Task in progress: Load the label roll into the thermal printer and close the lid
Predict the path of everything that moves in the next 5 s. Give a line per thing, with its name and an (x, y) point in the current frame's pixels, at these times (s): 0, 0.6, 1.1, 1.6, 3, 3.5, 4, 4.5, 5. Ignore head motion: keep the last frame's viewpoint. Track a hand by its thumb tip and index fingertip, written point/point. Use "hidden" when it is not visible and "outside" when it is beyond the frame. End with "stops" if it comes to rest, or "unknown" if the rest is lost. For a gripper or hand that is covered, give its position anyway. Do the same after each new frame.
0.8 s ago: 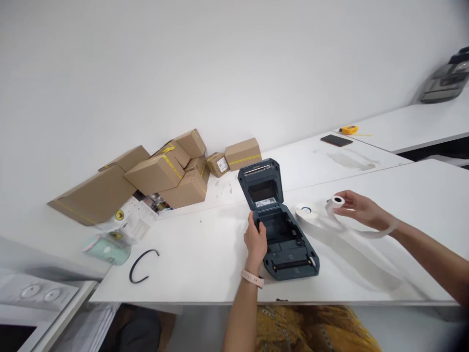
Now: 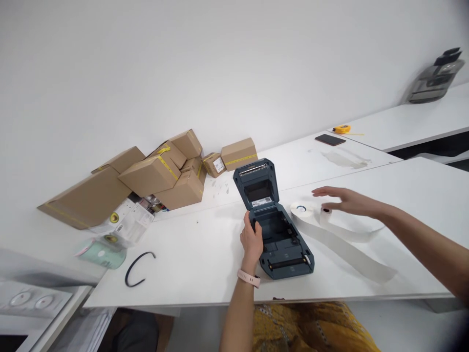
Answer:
dark blue-grey thermal printer with hinged lid: (272, 223) (272, 223) (272, 223) (272, 223) (272, 223) (272, 226) (279, 229) (278, 237) (278, 240)
large white label roll: (302, 212) (309, 209) (271, 224) (269, 225) (269, 228) (272, 227) hidden hidden hidden
left hand: (256, 223)/(249, 212) (256, 223)/(249, 212) (256, 224)/(261, 217) (255, 223)/(263, 218) (257, 222)/(259, 215) (269, 237)/(250, 229) (273, 288)/(262, 278) (312, 308)/(316, 332) (265, 250)/(253, 240)
right hand: (325, 204)/(314, 195) (313, 218)/(299, 202) (280, 236)/(264, 220) (279, 236)/(263, 222) (274, 240)/(259, 221) (267, 153)/(260, 154) (289, 207)/(277, 206) (295, 245)/(285, 231) (299, 244)/(303, 228)

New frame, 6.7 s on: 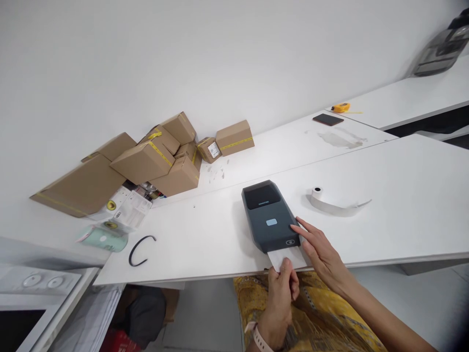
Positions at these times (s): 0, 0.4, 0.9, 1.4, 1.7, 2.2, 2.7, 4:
dark blue-grey thermal printer with hinged lid: (270, 217) (270, 217) (270, 217) (270, 217) (270, 217) (270, 214) (266, 204) (260, 203)
left hand: (289, 256)/(293, 280) (302, 282)/(303, 304) (251, 244)/(244, 231) (262, 241)/(248, 227) (260, 241)/(248, 228) (256, 241)/(245, 226) (237, 196)/(236, 193) (247, 203)/(239, 194)
right hand: (304, 243)/(292, 227) (288, 238)/(280, 224) (275, 233)/(269, 223) (291, 230)/(287, 210) (300, 228)/(294, 211) (299, 228)/(292, 208) (263, 154)/(258, 151) (268, 213)/(256, 203)

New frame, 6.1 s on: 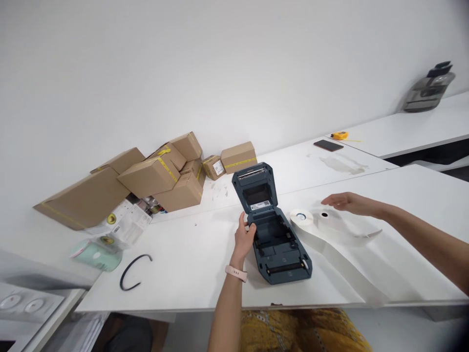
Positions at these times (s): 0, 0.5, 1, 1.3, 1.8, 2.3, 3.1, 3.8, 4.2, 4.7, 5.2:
small white paper roll with black core: (324, 218) (324, 219) (297, 239) (279, 253) (273, 232) (273, 232) stops
left hand: (252, 223)/(244, 213) (249, 225)/(242, 214) (253, 223)/(244, 212) (253, 224)/(244, 212) (255, 224)/(246, 213) (259, 224)/(247, 214) (255, 236)/(254, 221) (280, 282)/(287, 286) (282, 290)/(290, 289) (283, 286)/(289, 290) (283, 284)/(289, 289)
right hand: (330, 205)/(321, 206) (321, 217)/(316, 219) unknown

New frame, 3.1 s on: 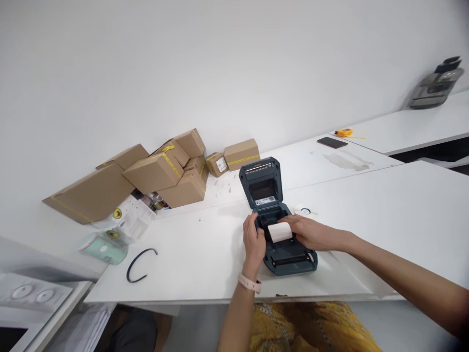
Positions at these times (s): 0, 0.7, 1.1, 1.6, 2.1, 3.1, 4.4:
dark blue-grey thermal printer with hinged lid: (276, 219) (276, 219) (276, 219) (276, 219) (279, 222) (281, 234) (281, 235)
left hand: (261, 230)/(259, 215) (286, 273)/(293, 276) (288, 280)/(296, 279) (289, 276)/(295, 281) (289, 274)/(295, 279) (290, 275)/(295, 282) (278, 275)/(277, 277)

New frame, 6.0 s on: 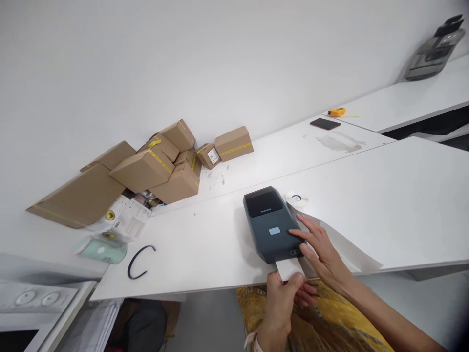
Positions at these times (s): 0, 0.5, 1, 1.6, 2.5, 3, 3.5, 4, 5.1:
dark blue-grey thermal printer with hinged lid: (272, 225) (272, 225) (271, 219) (268, 212) stops
small white paper roll with black core: (267, 218) (267, 218) (267, 218) (267, 218) (266, 217) (273, 217) (322, 182) (325, 200) hidden
left hand: (304, 272)/(309, 284) (257, 265)/(263, 270) (261, 251)/(245, 235) (246, 214)/(244, 209) (252, 213)/(244, 207) (251, 214)/(239, 202) (252, 213)/(242, 203) (254, 212)/(244, 203) (254, 213)/(239, 201)
right hand: (301, 244)/(289, 231) (280, 244)/(271, 232) (290, 241)/(289, 212) (257, 145)/(252, 157) (265, 212)/(264, 214) (266, 218)/(266, 218) (323, 191)/(320, 184) (326, 205)/(320, 198) (300, 208)/(283, 189)

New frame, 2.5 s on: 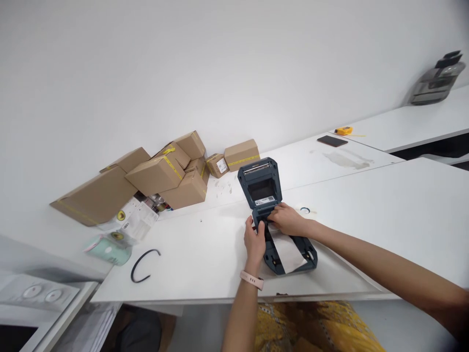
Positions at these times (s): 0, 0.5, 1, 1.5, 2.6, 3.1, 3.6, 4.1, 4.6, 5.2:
large white label roll: (306, 212) (306, 212) (306, 212) (306, 212) (305, 207) (273, 224) stops
small white paper roll with black core: (276, 227) (282, 228) (333, 196) (335, 214) hidden hidden (334, 215) stops
left hand: (261, 222)/(253, 216) (260, 222)/(248, 210) (261, 222)/(251, 211) (263, 221)/(253, 211) (263, 222)/(247, 209) (261, 223)/(265, 218) (259, 220)/(263, 216) (259, 220)/(262, 214) (259, 220)/(263, 213) (258, 236)/(251, 229)
right hand: (274, 222)/(273, 224) (275, 228)/(275, 229) (334, 204)/(330, 198) (337, 220)/(330, 212) (311, 219)/(293, 200) (284, 235)/(266, 221) (280, 237)/(264, 219) (278, 237)/(263, 220) (277, 237)/(262, 219) (271, 149)/(264, 152)

